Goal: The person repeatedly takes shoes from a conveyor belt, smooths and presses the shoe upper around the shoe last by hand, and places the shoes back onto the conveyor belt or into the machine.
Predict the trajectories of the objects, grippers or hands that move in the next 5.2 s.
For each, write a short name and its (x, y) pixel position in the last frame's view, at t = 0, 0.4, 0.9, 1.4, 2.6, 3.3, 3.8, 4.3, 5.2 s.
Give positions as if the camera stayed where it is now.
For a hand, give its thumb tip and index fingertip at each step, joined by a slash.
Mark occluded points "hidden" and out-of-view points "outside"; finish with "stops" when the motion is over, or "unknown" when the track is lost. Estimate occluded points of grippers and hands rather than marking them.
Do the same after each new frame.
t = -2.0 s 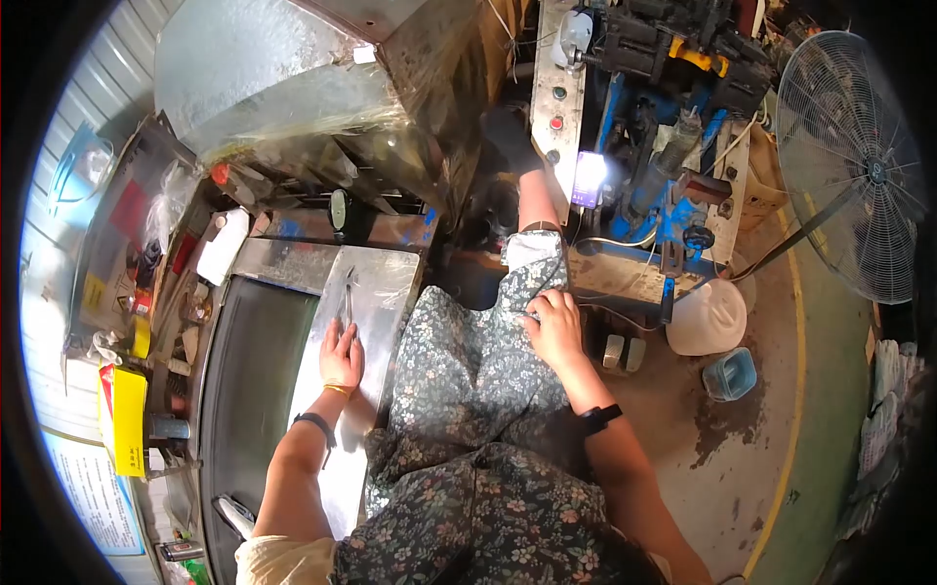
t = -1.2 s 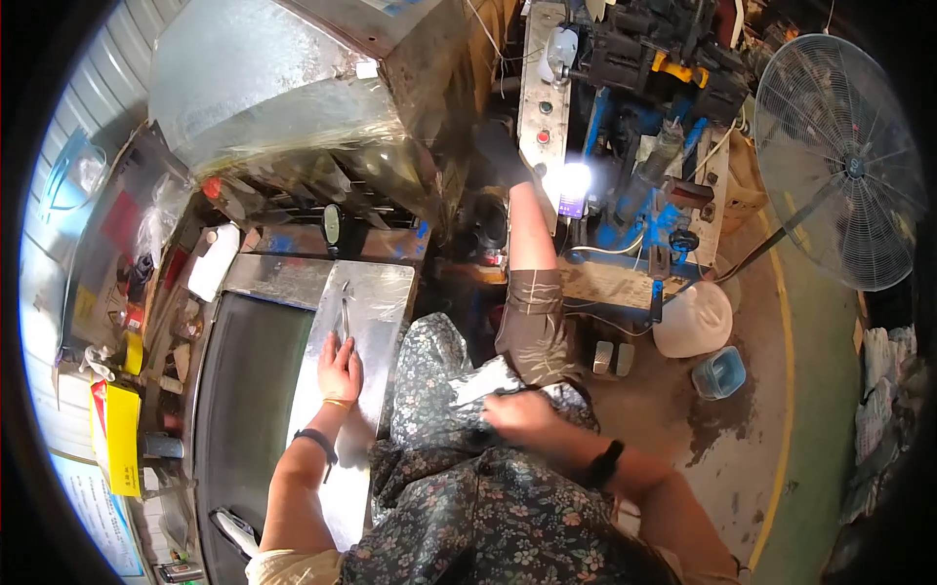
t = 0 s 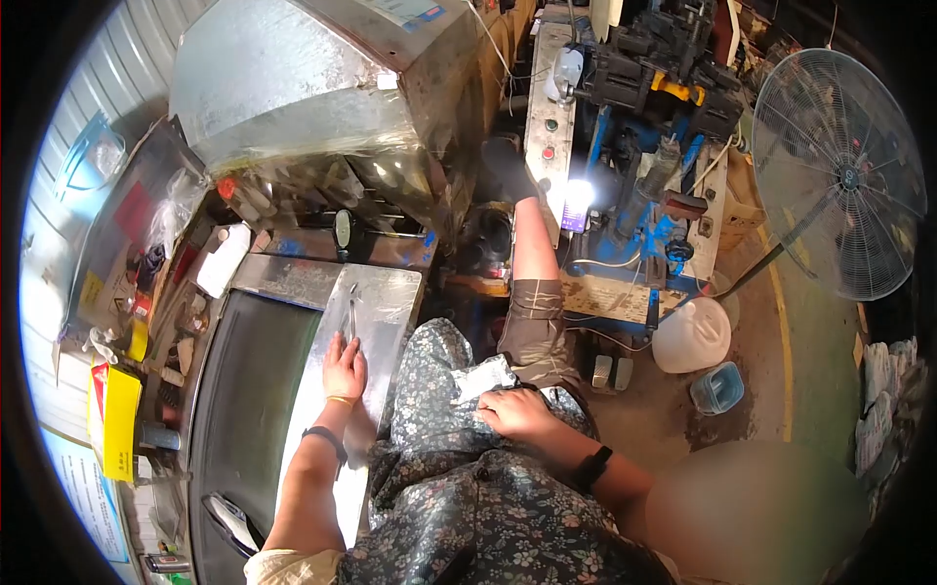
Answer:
black shoe on a last with white insole: (228, 522) (228, 522) (227, 510) (236, 451) (414, 433) (431, 405) (419, 398) (428, 411) (424, 412)
left hand: (359, 357)/(356, 340) (304, 423)/(289, 401) (244, 524)/(249, 529) (237, 476)/(247, 470) (394, 353)/(420, 362) (401, 370)/(394, 349) (400, 362)/(393, 341) (406, 359)/(402, 338) (380, 388)/(392, 369)
right hand: (480, 413)/(488, 409) (473, 411)/(481, 408) (466, 414)/(476, 408) (467, 306)/(470, 297) (409, 426)/(400, 389) (451, 384)/(447, 382) (418, 375)/(427, 358) (436, 407)/(443, 377) (429, 418)/(444, 379)

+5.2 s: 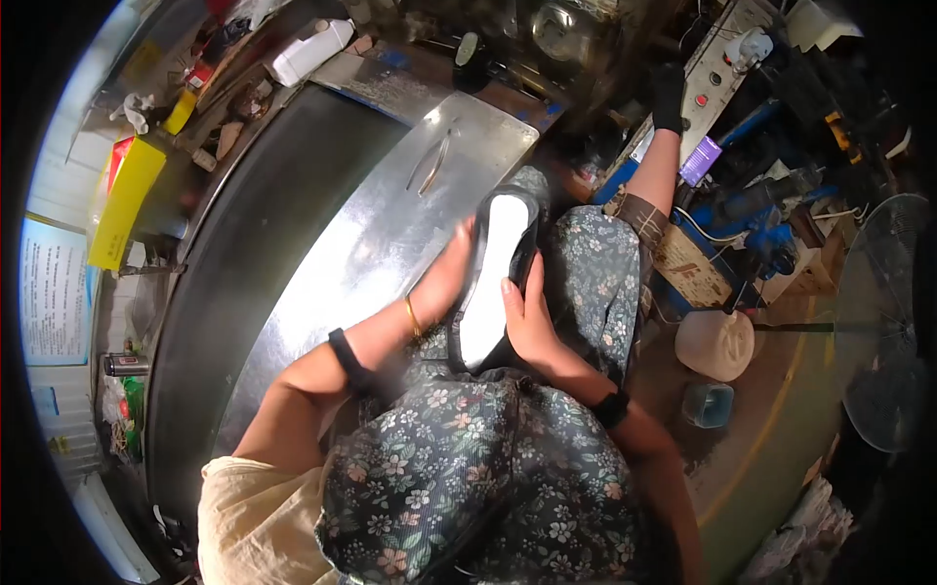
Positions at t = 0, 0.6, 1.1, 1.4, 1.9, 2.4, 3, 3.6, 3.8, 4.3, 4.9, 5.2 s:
black shoe on a last with white insole: (495, 275) (503, 289) (506, 287) (550, 295) (559, 307) (491, 66) stops
left hand: (469, 226)/(481, 213) (517, 206)/(534, 204) (530, 242)/(535, 202) (584, 303)/(591, 220) (467, 182)/(452, 157) (455, 179)/(441, 154) (457, 181)/(444, 157) (543, 288)/(536, 273) stops
right hand: (504, 284)/(534, 249) (527, 206)/(516, 201) (535, 218)/(531, 192) (599, 251)/(588, 204) (639, 336)/(622, 318) (465, 89)/(468, 76) (570, 278)/(582, 247) (585, 260)/(591, 250) (586, 257)/(593, 248) (589, 260)/(595, 247) stops

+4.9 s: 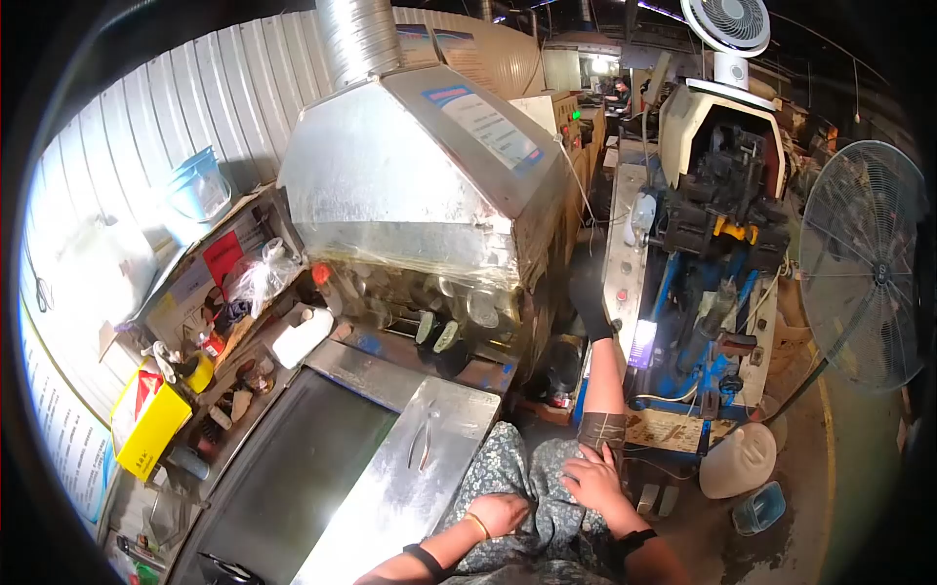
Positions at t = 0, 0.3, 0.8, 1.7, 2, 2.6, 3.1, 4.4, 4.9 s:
left hand: (527, 512)/(523, 507) (527, 513)/(524, 507) (527, 512)/(522, 507) (524, 514)/(521, 509) (524, 514)/(518, 511) (528, 514)/(524, 508) (527, 511)/(522, 509) (528, 509)/(523, 507) (513, 473)/(564, 463)

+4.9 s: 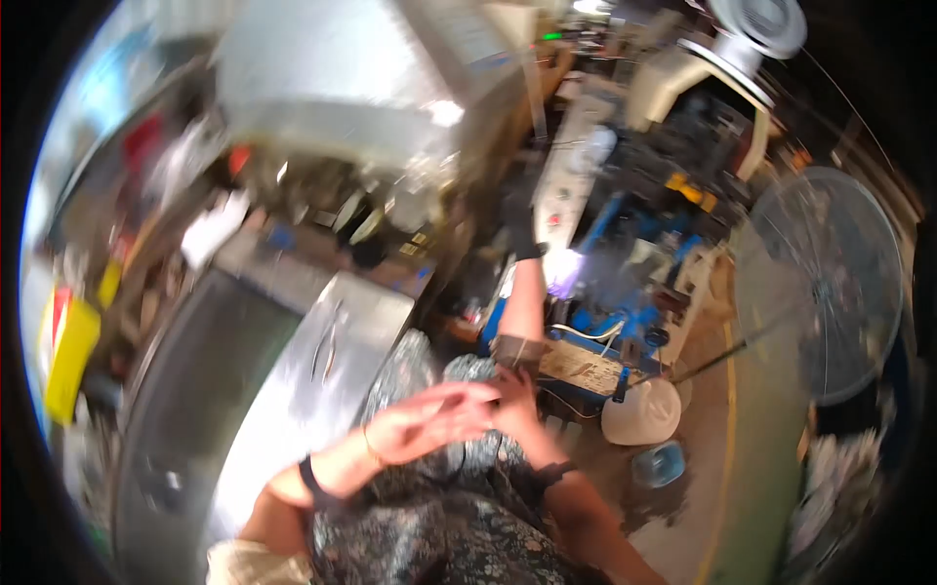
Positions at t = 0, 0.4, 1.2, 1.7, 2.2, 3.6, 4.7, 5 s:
black shoe on a last with white insole: (158, 483) (158, 483) (158, 483) (178, 465) (255, 409) (383, 435) (354, 435) (368, 440)
left hand: (433, 400)/(488, 391) (245, 559)/outside (242, 511)/(338, 469) (179, 445)/(161, 461) (246, 472)/(234, 433) (388, 389)/(382, 362) (356, 387)/(342, 394) (360, 431)/(343, 406)
right hand: (483, 401)/(483, 389) (477, 399)/(477, 393) (474, 400)/(472, 392) (473, 395)/(475, 389) (376, 371)/(382, 337) (441, 407)/(429, 406) (371, 426)/(401, 403) (380, 435)/(406, 410)

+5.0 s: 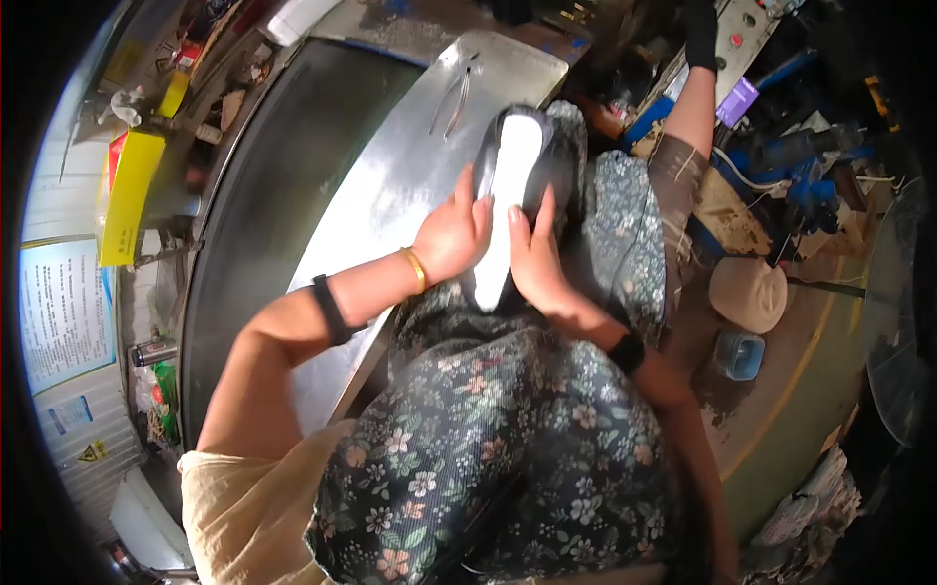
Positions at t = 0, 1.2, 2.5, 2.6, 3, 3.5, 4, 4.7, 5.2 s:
black shoe on a last with white insole: (509, 205) (519, 213) (523, 218) (547, 227) (615, 303) (584, 20) (556, 9) stops
left hand: (486, 201)/(467, 167) (539, 141)/(549, 123) (548, 189)/(538, 117) (574, 205)/(572, 125) (572, 194)/(584, 163) (483, 129)/(477, 102) (484, 126)/(478, 98) (481, 145)/(476, 119) (434, 215)/(434, 187)
right hand: (511, 210)/(548, 184) (561, 137)/(538, 118) (547, 185)/(559, 131) (603, 175)/(588, 137) (693, 316)/(663, 296) (585, 25)/(613, 22) (548, 59)/(555, 49) (729, 297)/(738, 282) (770, 225)/(780, 233)

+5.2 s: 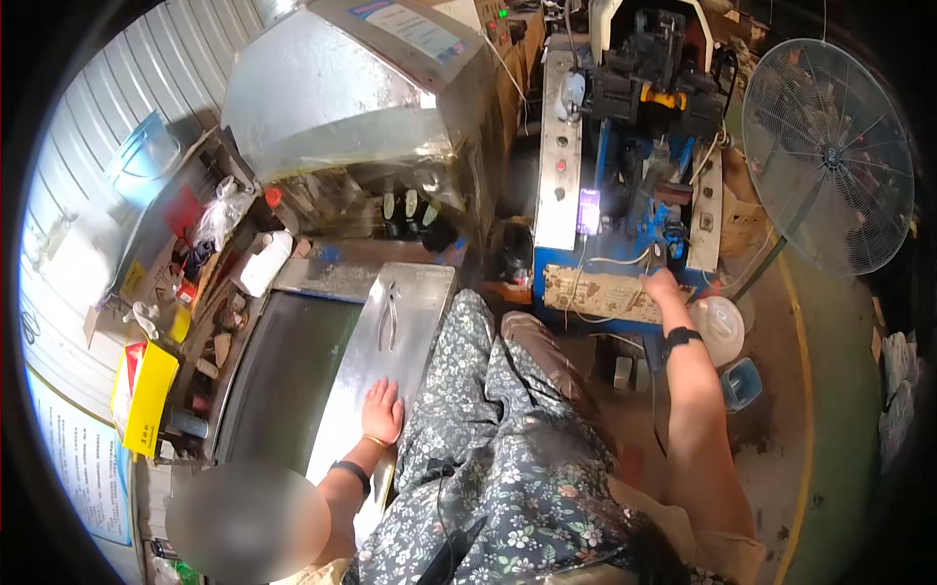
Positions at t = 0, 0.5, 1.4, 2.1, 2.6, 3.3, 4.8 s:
black shoe on a last with white insole: (245, 530) (245, 530) (245, 530) (245, 530) (245, 530) (237, 508) (448, 398)
left hand: (400, 402)/(394, 383) (399, 400)/(394, 380) (400, 408)/(392, 387) (390, 411)/(376, 386) (311, 543)/(285, 549) (270, 516)/(271, 525) (418, 341)/(405, 322)
right hand: (642, 275)/(657, 273) (648, 272)/(657, 273) (650, 282)/(661, 284) (650, 279)/(663, 276) (581, 261)/(586, 249) (615, 346)/(616, 345) (433, 357)/(427, 327)

